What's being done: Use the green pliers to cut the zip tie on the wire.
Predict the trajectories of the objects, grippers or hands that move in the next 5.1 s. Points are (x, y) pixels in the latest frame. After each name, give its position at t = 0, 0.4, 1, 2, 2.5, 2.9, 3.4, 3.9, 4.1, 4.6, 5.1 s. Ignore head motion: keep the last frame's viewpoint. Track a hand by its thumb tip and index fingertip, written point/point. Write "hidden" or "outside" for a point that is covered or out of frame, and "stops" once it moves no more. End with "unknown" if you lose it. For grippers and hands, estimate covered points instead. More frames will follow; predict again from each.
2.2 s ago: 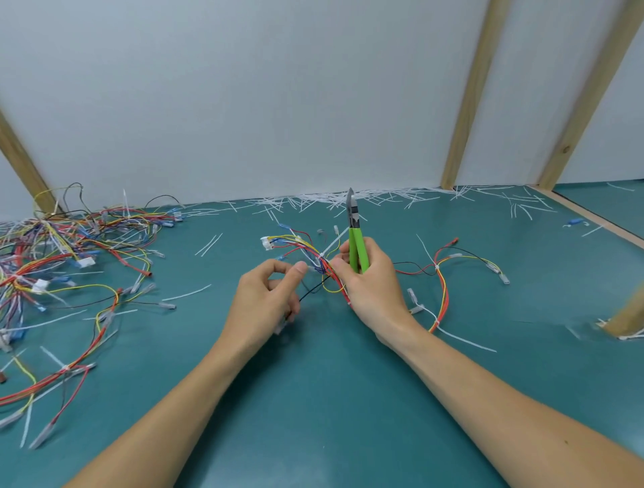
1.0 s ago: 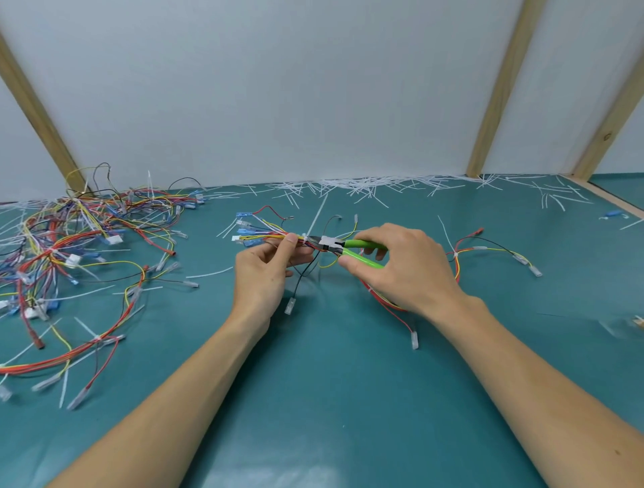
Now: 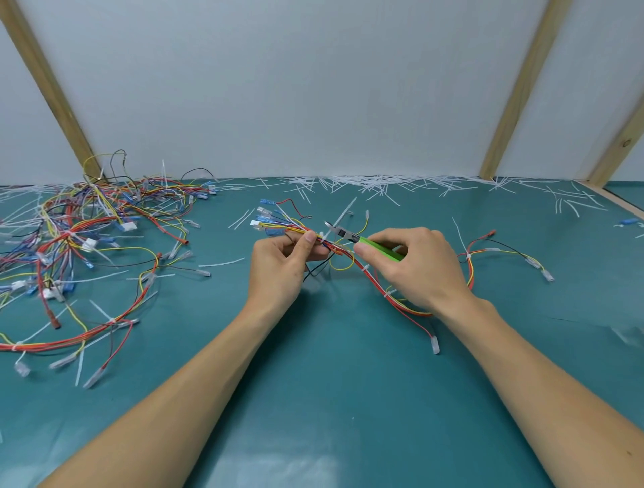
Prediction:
green-handled cutting pliers: (365, 242) (362, 251) (360, 253) (363, 253) (385, 227) (380, 228) (386, 220) (382, 221) (375, 224) (364, 231) (363, 248)
multicoloured wire harness with zip ties: (374, 282) (376, 285) (376, 287) (377, 288) (374, 283) (372, 275) (381, 274) (384, 273) (373, 267) (358, 270) (355, 281)
left hand: (310, 231)/(321, 245) (309, 232)/(318, 245) (307, 233)/(318, 247) (307, 235)/(318, 248) (304, 230)/(314, 244) (293, 224)/(307, 232) (303, 225)/(317, 235) (336, 231)/(347, 249) (353, 257)/(362, 268) (318, 234)/(324, 243) (308, 232)/(317, 239)
right hand: (359, 240)/(363, 251) (356, 251)/(358, 250) (353, 242)/(363, 259) (353, 244)/(354, 258) (381, 209)/(378, 247) (363, 250)/(374, 248) (373, 243)/(378, 237) (370, 241)/(377, 235) (363, 243)/(370, 236) (352, 244)/(367, 243) (348, 253)/(369, 246)

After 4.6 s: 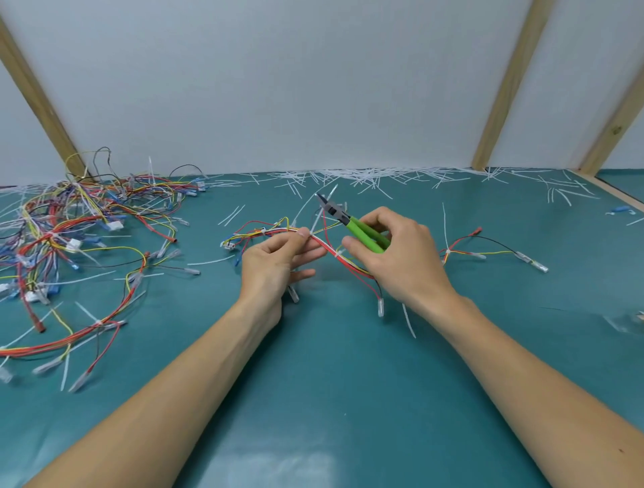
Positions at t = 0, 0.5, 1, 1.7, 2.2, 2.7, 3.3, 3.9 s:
green-handled cutting pliers: (354, 224) (354, 242) (351, 245) (362, 262) (360, 262) (359, 261) (342, 249) (340, 249)
multicoloured wire harness with zip ties: (349, 265) (347, 275) (351, 281) (350, 293) (350, 293) (350, 294) (351, 299) (351, 300)
left hand: (308, 228)/(314, 238) (298, 227)/(307, 233) (303, 231)/(313, 238) (314, 237)/(317, 242) (314, 239)/(315, 242) (313, 241)/(315, 244) stops
right hand: (342, 238)/(358, 237) (338, 247)/(360, 240) (336, 246)/(354, 250) (348, 236)/(354, 273) (348, 237)/(351, 272) (346, 239)/(355, 275) (347, 240)/(359, 275) (346, 245)/(365, 260)

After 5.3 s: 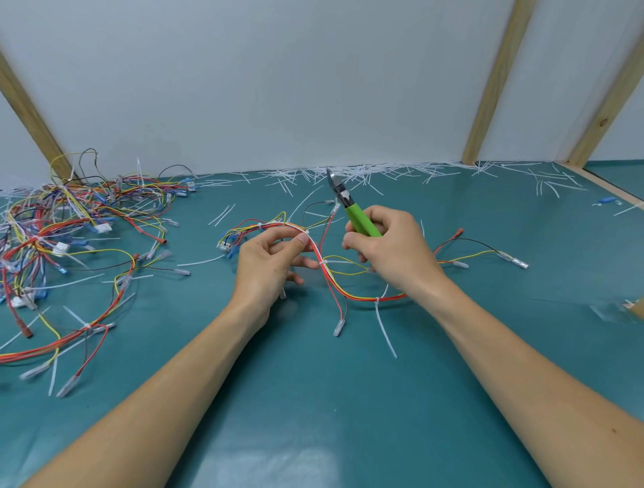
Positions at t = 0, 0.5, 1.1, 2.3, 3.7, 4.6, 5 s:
green-handled cutting pliers: (353, 209) (347, 224) (358, 216) (360, 212) (343, 241) (322, 241) (326, 244)
multicoloured wire harness with zip ties: (340, 290) (333, 276) (338, 288) (339, 269) (320, 246) (326, 253) (329, 257)
left hand: (305, 235)/(305, 237) (318, 243)/(293, 221) (319, 245)/(322, 232) (316, 248)/(315, 252) (300, 238)/(298, 239) (303, 238)/(305, 242) (305, 240)/(308, 245)
right hand: (345, 239)/(349, 235) (348, 244)/(344, 241) (335, 235)/(340, 232) (351, 228)/(353, 224) (332, 248)/(349, 243) (332, 239)/(340, 256) (335, 241)/(345, 263)

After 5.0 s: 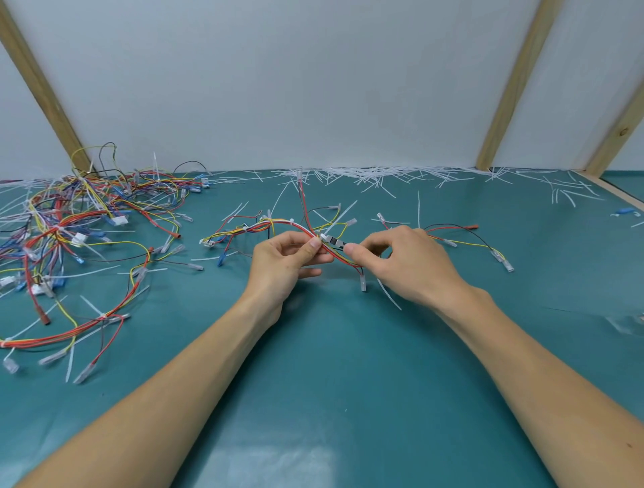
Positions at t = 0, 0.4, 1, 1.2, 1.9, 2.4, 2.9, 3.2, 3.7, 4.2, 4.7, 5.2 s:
green-handled cutting pliers: (340, 244) (339, 244) (357, 249) (356, 248) (358, 250) (357, 251) (357, 251) (357, 251) (356, 252) (356, 252) (356, 251) (353, 218)
left hand: (318, 240)/(321, 245) (318, 240)/(320, 245) (317, 240)/(320, 245) (318, 241)/(320, 246) (319, 242)/(320, 248) (320, 242)/(320, 248) (320, 243)/(320, 249) (320, 243)/(320, 248) (320, 243)/(320, 249) (320, 243)/(321, 248) (320, 240)/(321, 245) (337, 254)/(318, 241)
right hand: (349, 242)/(358, 264) (348, 243)/(358, 262) (349, 243)/(360, 263) (348, 243)/(361, 263) (346, 247)/(361, 263) (344, 253)/(361, 268) (343, 254)/(363, 270) (344, 255)/(367, 273) (343, 255)/(369, 273) (344, 255)/(373, 274) (344, 250)/(363, 269) (352, 223)/(358, 256)

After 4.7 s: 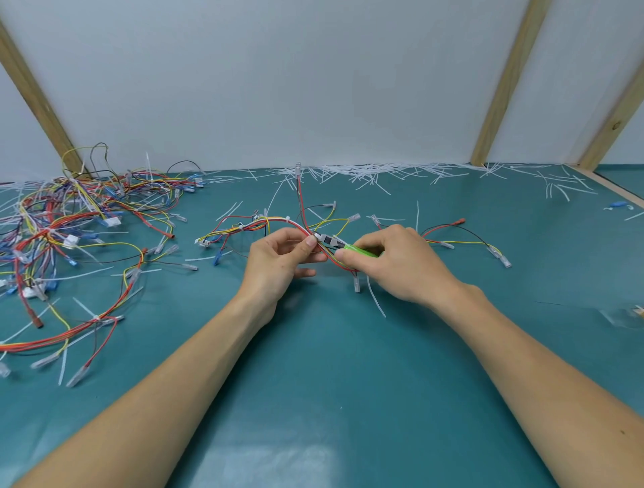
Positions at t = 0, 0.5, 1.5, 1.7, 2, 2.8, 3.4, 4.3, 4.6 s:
green-handled cutting pliers: (350, 249) (347, 215) (365, 210) (347, 223) (348, 221) (351, 221) (368, 227) (357, 238) (357, 239)
multicoloured wire harness with zip ties: (334, 261) (334, 267) (313, 237) (309, 229) (311, 231) (325, 245) (314, 236) stops
left hand: (314, 238)/(315, 243) (331, 252)/(313, 239) (296, 221)/(297, 220) (293, 217)/(297, 220) (295, 219)/(303, 223) (334, 249)/(337, 248) (320, 234)/(323, 250) (309, 235)/(311, 247) (310, 238)/(310, 245)
right hand: (338, 247)/(358, 266) (346, 220)/(353, 254) (355, 230)/(360, 221) (348, 245)/(347, 228) (340, 243)/(352, 226) (338, 240)/(348, 233) (352, 231)/(373, 229) (346, 247)/(361, 236) (347, 248)/(363, 236)

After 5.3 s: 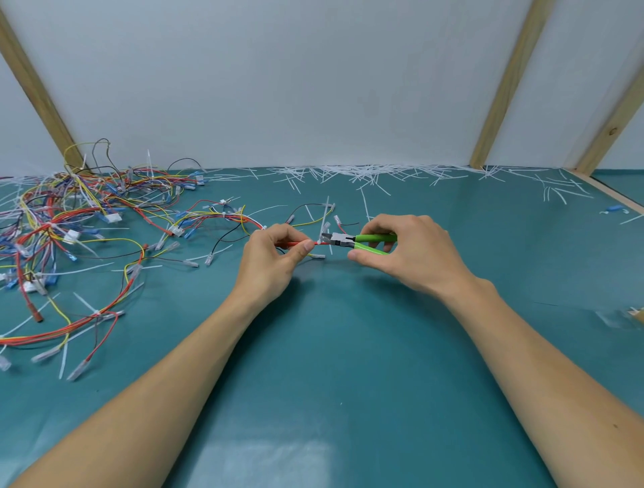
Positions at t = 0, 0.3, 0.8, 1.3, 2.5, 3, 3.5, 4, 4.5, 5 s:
right hand: (349, 251)/(365, 241) (347, 248)/(363, 241) (345, 250)/(361, 248) (344, 252)/(360, 250) (343, 258)/(360, 255) (342, 255)/(358, 260) (343, 254)/(357, 263) stops

